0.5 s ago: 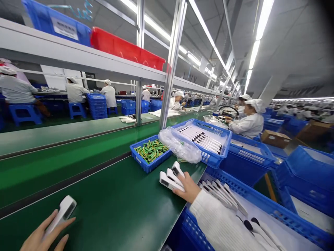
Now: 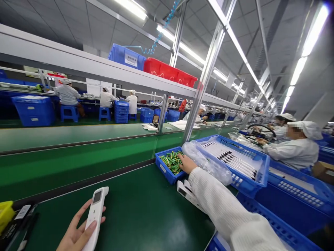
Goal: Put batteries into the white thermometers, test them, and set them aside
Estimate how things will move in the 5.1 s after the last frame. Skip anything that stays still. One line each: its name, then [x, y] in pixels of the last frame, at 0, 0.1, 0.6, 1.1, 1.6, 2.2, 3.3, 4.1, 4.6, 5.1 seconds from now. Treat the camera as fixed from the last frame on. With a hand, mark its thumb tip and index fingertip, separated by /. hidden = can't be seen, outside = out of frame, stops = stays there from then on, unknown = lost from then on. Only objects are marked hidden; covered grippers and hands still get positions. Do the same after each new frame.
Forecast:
white thermometer: [95, 216] [92, 220] [85, 224] [98, 219] [101, 222] [97, 219] [97, 217] [99, 222] [99, 224] [72, 213]
green battery: hidden hidden hidden [130, 188] [118, 226] [112, 223] [111, 225] [107, 238] [99, 245] hidden
green battery: hidden hidden hidden [127, 197] [126, 226] [121, 212] [114, 220] [112, 233] [105, 241] hidden
left hand: [98, 217]/[92, 201] [100, 219]/[84, 203] [85, 213]/[97, 206] [89, 213]/[94, 202] [100, 219]/[94, 205] [96, 214]/[90, 202] [96, 216]/[89, 202] [96, 221]/[97, 203] [94, 213]/[93, 199] [70, 218]/[68, 202]
right hand: [179, 163]/[178, 158] [175, 160]/[176, 156] [172, 153]/[173, 151] [126, 189]/[128, 184] [113, 232]/[107, 229] [123, 212]/[123, 216] [119, 219]/[112, 220] [106, 244]/[119, 230] [105, 246]/[115, 239] [167, 164]/[161, 165]

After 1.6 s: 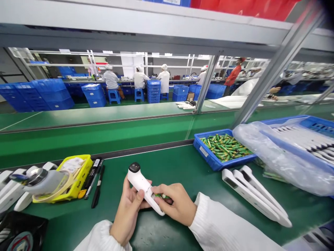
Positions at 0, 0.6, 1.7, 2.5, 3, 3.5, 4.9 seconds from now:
white thermometer: [145, 188] [142, 185] [142, 184] [144, 188] [143, 189] [124, 172] [120, 177]
white thermometer: [247, 195] [247, 195] [247, 195] [247, 195] [247, 195] [247, 195] [212, 209]
green battery: [160, 197] [155, 193] [153, 194] [152, 203] [146, 206] hidden hidden
green battery: [168, 199] [162, 186] [156, 192] [155, 201] [149, 204] hidden hidden
left hand: [145, 187]/[138, 172] [141, 182]/[135, 170] [141, 183]/[135, 169] [142, 188]/[140, 172] [139, 180]/[137, 167] [123, 176]/[120, 164] [191, 213]/[202, 201]
right hand: [155, 200]/[150, 195] [164, 187]/[164, 190] [161, 192]/[155, 191] [151, 209]/[160, 199] [150, 208]/[158, 205] [211, 149]/[203, 149] [204, 151]/[202, 147]

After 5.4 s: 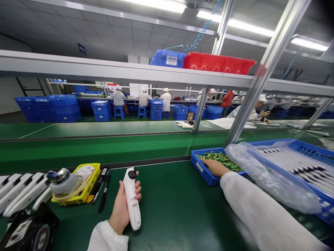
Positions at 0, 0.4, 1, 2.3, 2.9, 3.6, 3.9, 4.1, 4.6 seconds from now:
white thermometer: [133, 199] [137, 202] [149, 197] [144, 189] [147, 190] [145, 186] [143, 183] [147, 178] [144, 176]
green battery: hidden [182, 162] [159, 204] [155, 199] [154, 201] hidden hidden hidden hidden
green battery: hidden hidden [165, 197] [157, 192] [156, 199] hidden hidden hidden hidden
left hand: [128, 179]/[137, 173] [135, 181]/[142, 176] [143, 184]/[149, 187] [136, 183]/[135, 174] [139, 184]/[139, 175] [144, 188]/[142, 177] [140, 191]/[142, 182] [144, 190]/[143, 177] [226, 208]/[243, 197]
right hand: [205, 166]/[199, 163] [183, 165]/[180, 156] [158, 200]/[157, 199] [161, 194]/[163, 196] [155, 202]/[162, 202] [186, 172]/[183, 169] [219, 169]/[218, 166] [211, 170]/[210, 164] [210, 160]/[210, 161]

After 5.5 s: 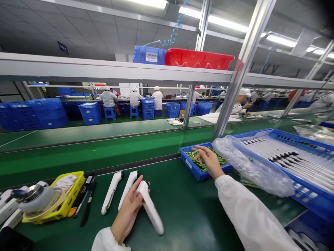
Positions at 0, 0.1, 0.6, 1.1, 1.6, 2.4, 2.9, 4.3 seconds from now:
white thermometer: [150, 207] [137, 205] [132, 205] [136, 206] [136, 197] stops
green battery: hidden [185, 159] [144, 201] [144, 217] [146, 206] [151, 198] stops
green battery: hidden hidden hidden [153, 212] [155, 204] [159, 198] [162, 199] [161, 195]
left hand: [141, 189]/[141, 176] [133, 184]/[137, 173] [127, 183]/[138, 192] [128, 187]/[140, 192] [126, 184]/[133, 182] [136, 188]/[143, 186] [132, 187]/[140, 184] [130, 189]/[130, 180]
right hand: [199, 149]/[196, 147] [186, 154]/[185, 152] [144, 194]/[147, 198] [143, 214]/[145, 209] [145, 205]/[141, 202] [149, 199]/[146, 197] [151, 200]/[145, 197] [158, 183]/[160, 188]

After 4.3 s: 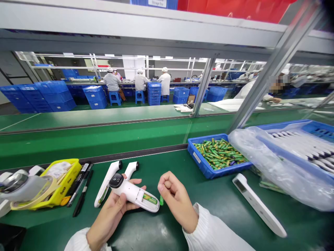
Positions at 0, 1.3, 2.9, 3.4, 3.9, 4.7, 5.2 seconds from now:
white thermometer: [134, 193] [138, 192] [142, 175] stops
white thermometer: [258, 204] [258, 204] [236, 207] [165, 207] [132, 201] [122, 194] [118, 192]
green battery: [162, 199] [148, 206] hidden hidden hidden hidden hidden
right hand: [159, 183]/[161, 189] [143, 214]/[144, 191] [235, 215]/[237, 220] [171, 225]/[173, 221] [202, 153]/[203, 151] [133, 201]/[134, 203] [136, 206]/[127, 198]

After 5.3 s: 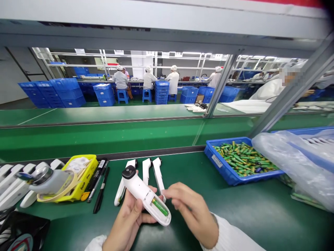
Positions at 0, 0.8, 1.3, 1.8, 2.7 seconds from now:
white thermometer: [121, 187] [121, 187] [121, 187] [126, 177] [141, 203]
white thermometer: [159, 178] [159, 178] [159, 178] [159, 178] [168, 189]
white thermometer: [147, 196] [144, 198] [148, 199] [180, 171] [185, 174]
left hand: [140, 194]/[137, 178] [143, 199]/[139, 182] [146, 199]/[134, 175] [129, 187]/[134, 180] [147, 198]/[153, 196]
right hand: [173, 202]/[160, 198] [157, 223]/[167, 216] [156, 219]/[156, 199] [184, 176]/[183, 174] [168, 186]/[162, 184]

